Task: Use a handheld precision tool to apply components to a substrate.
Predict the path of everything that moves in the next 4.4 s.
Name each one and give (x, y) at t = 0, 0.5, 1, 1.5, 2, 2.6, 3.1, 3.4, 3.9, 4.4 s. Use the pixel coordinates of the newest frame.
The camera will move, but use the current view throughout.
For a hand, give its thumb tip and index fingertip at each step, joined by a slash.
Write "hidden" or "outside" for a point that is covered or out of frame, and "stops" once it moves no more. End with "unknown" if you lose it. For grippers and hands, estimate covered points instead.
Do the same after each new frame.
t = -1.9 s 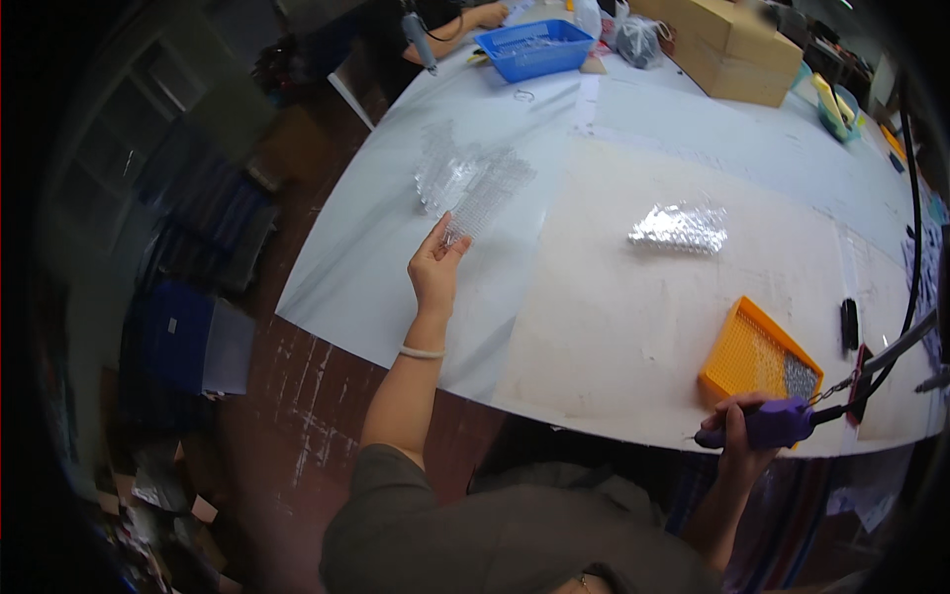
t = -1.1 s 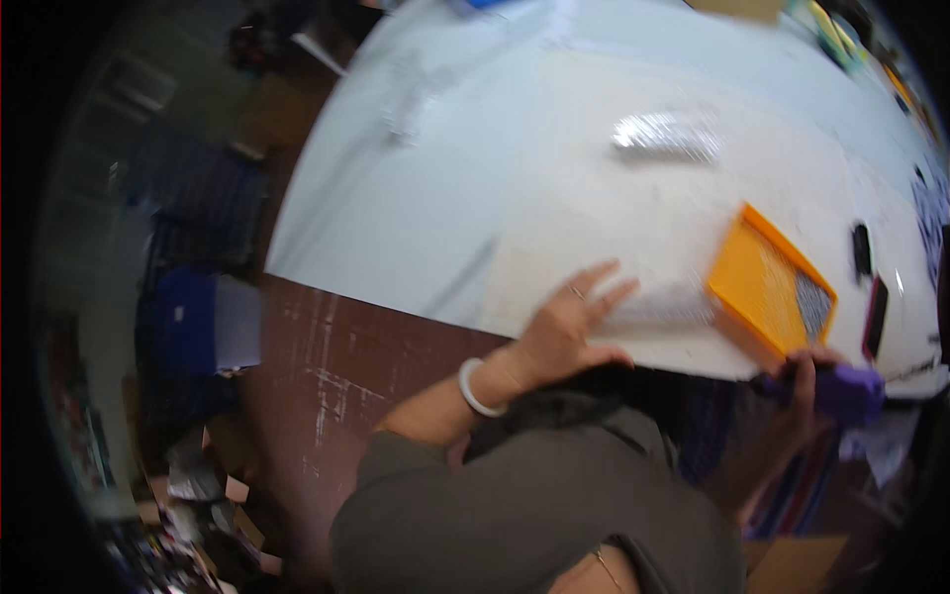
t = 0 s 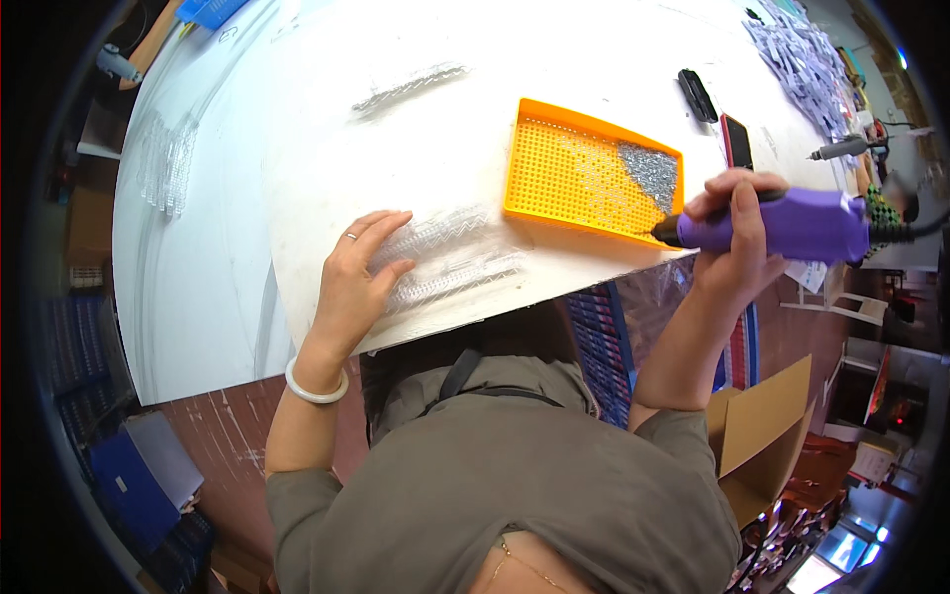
purple electric screwdriver: (779, 226) (737, 167) (709, 132) (698, 127) (701, 116) (690, 98) (497, 54) (482, 52) (460, 49) (612, 37)
clear plastic piece: (427, 236) (381, 193) (402, 185) (409, 197) stops
left hand: (405, 263)/(405, 216) (376, 209)/(371, 165) (412, 240)/(402, 196) (426, 258)/(409, 209) (429, 257)/(407, 210) (449, 270)/(412, 213) stops
right hand: (740, 184)/(740, 180) (689, 131)/(688, 130) (662, 105)/(659, 101) (650, 103)/(650, 99) (658, 98)/(658, 97) (645, 68)/(641, 64) (422, 67)/(423, 63) unknown

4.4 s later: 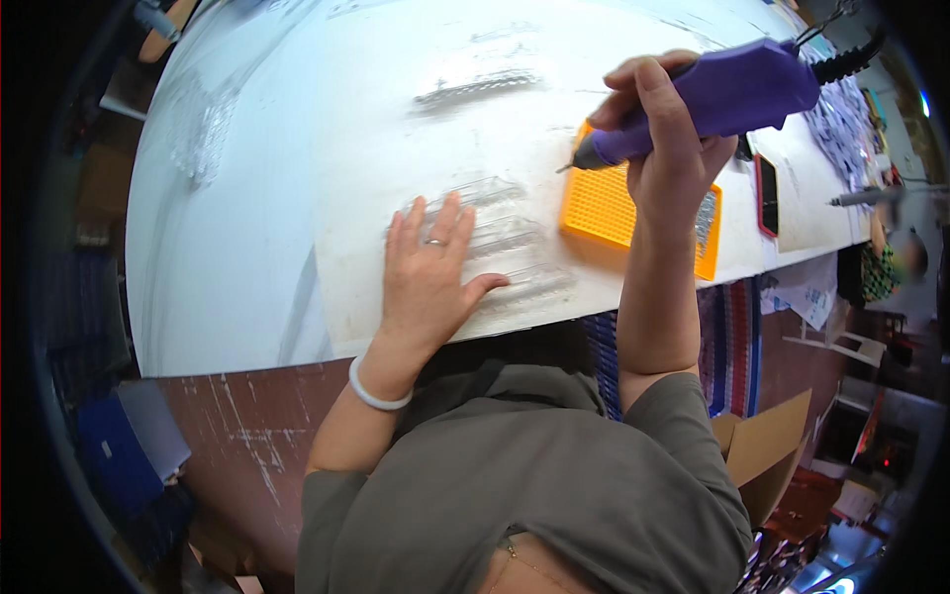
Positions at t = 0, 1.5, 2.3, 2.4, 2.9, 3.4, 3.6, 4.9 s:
purple electric screwdriver: (712, 98) (755, 171) (676, 104) (610, 87) (548, 91) (548, 93) (542, 91) (767, 182)
right hand: (648, 75)/(646, 67) (713, 148)/(715, 145) (601, 78)/(602, 70) (527, 80)/(531, 70) (469, 95)/(473, 87) (469, 97)/(469, 95) (463, 97)/(460, 97) (728, 152)/(730, 148)

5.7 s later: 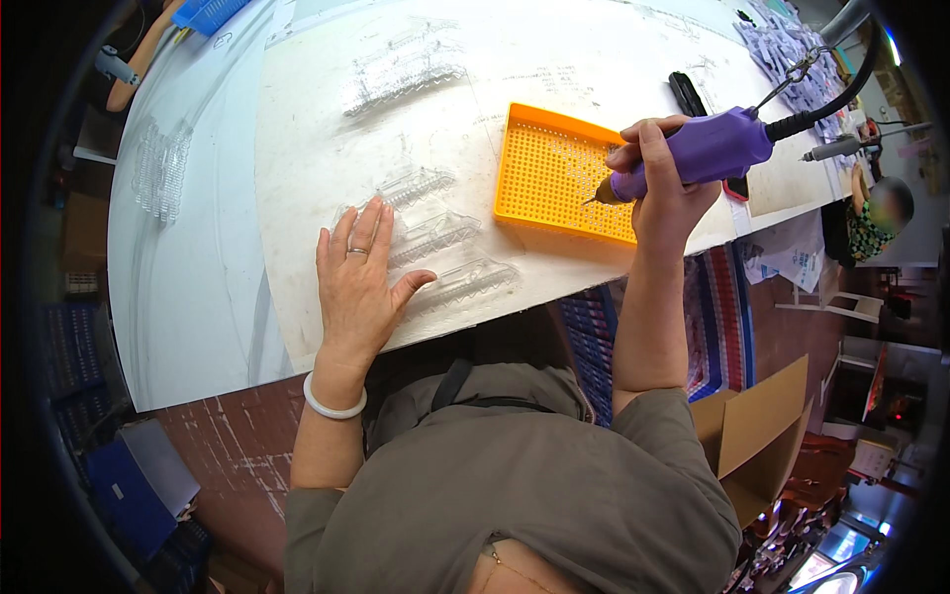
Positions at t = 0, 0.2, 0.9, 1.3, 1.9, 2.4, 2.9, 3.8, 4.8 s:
purple electric screwdriver: (698, 153) (700, 154) (703, 157) (705, 153) (465, 57) (329, 96) (321, 100) (310, 111) (708, 160)
right hand: (648, 125)/(648, 126) (645, 130)/(653, 126) (650, 132)/(655, 129) (654, 130)/(654, 131) (393, 67)/(388, 65) (282, 130)/(281, 126) (277, 135)/(280, 129) (267, 157)/(262, 151) (653, 137)/(658, 133)

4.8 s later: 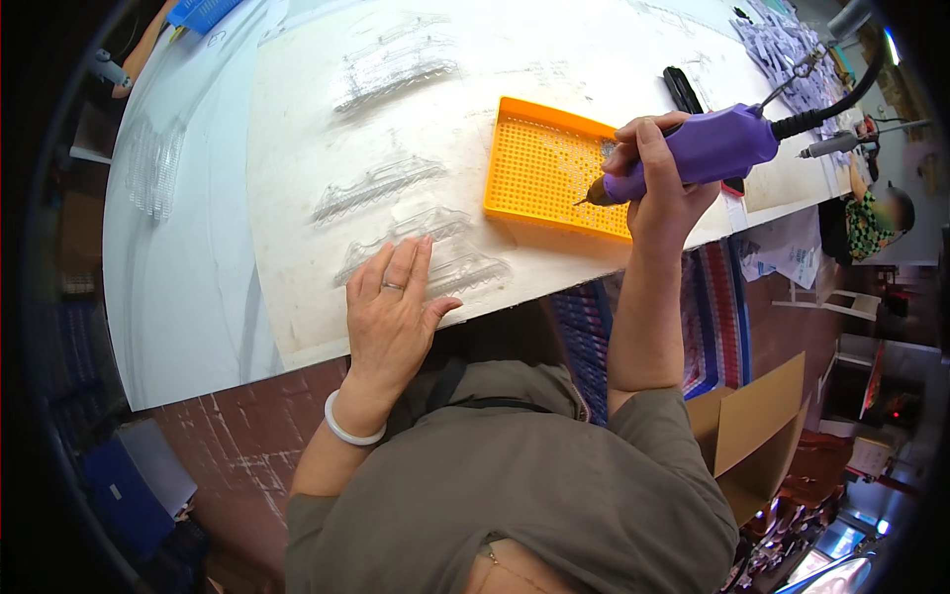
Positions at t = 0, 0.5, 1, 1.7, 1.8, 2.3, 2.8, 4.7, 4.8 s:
purple electric screwdriver: (701, 151) (697, 152) (692, 154) (585, 139) (556, 130) (533, 120) (504, 101) (699, 148) (697, 145)
right hand: (644, 127)/(650, 124) (640, 126)/(640, 125) (634, 135)/(638, 135) (506, 122)/(505, 124) (478, 118)/(478, 120) (455, 118)/(455, 118) (420, 124)/(417, 126) (647, 119)/(648, 119) (642, 122)/(647, 121)

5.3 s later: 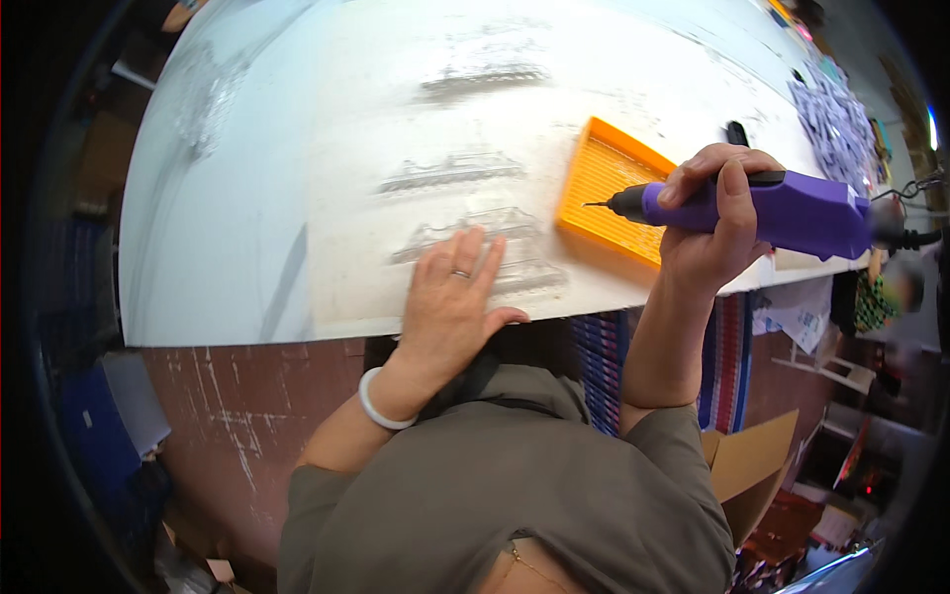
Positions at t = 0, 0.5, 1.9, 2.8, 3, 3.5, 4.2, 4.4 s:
purple electric screwdriver: (764, 209) (588, 163) (627, 194) (598, 172) (584, 163) (566, 148) (545, 117) (527, 130)
left hand: (516, 318)/(498, 246) (517, 317)/(497, 244) (459, 256)/(451, 250) (487, 285)/(469, 242) (491, 289)/(470, 238) (491, 290)/(469, 239) (492, 297)/(470, 239) (497, 305)/(471, 241)
right hand: (726, 165)/(729, 161) (504, 150)/(514, 134) (559, 179)/(561, 169) (503, 160)/(517, 132) (489, 154)/(501, 134) (474, 147)/(479, 137) (451, 136)/(450, 142) (432, 157)/(432, 151)

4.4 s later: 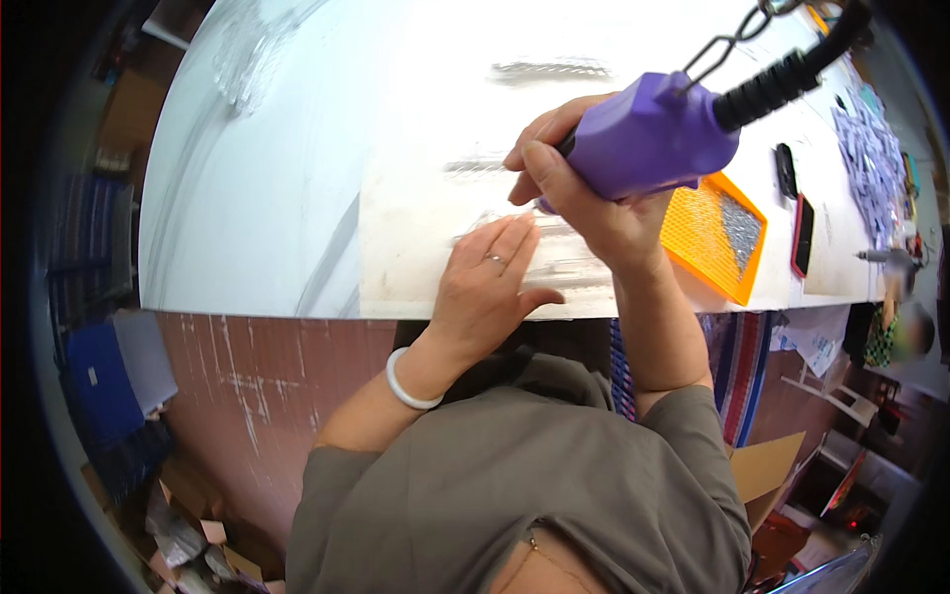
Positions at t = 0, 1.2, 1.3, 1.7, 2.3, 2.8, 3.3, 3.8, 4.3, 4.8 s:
purple electric screwdriver: (638, 143) (805, 236) (804, 234) (801, 228) (761, 222) (681, 204) (602, 159) (582, 145) (587, 119) (821, 282)
left hand: (552, 300)/(536, 235) (538, 302)/(519, 235) (539, 301)/(520, 234) (536, 299)/(520, 234) (519, 248)/(508, 214) (499, 254)/(489, 230) (523, 287)/(503, 236) (520, 284)/(499, 236) (515, 273)/(507, 231) (512, 227)/(529, 195)
right hand: (535, 151)/(538, 145) (778, 197)/(780, 197) (775, 196)/(778, 195) (769, 191)/(773, 190) (715, 188)/(724, 169) (592, 182)/(604, 165) (506, 151)/(517, 124) (478, 145)/(479, 160) (485, 131)/(481, 127) (792, 245)/(803, 235)

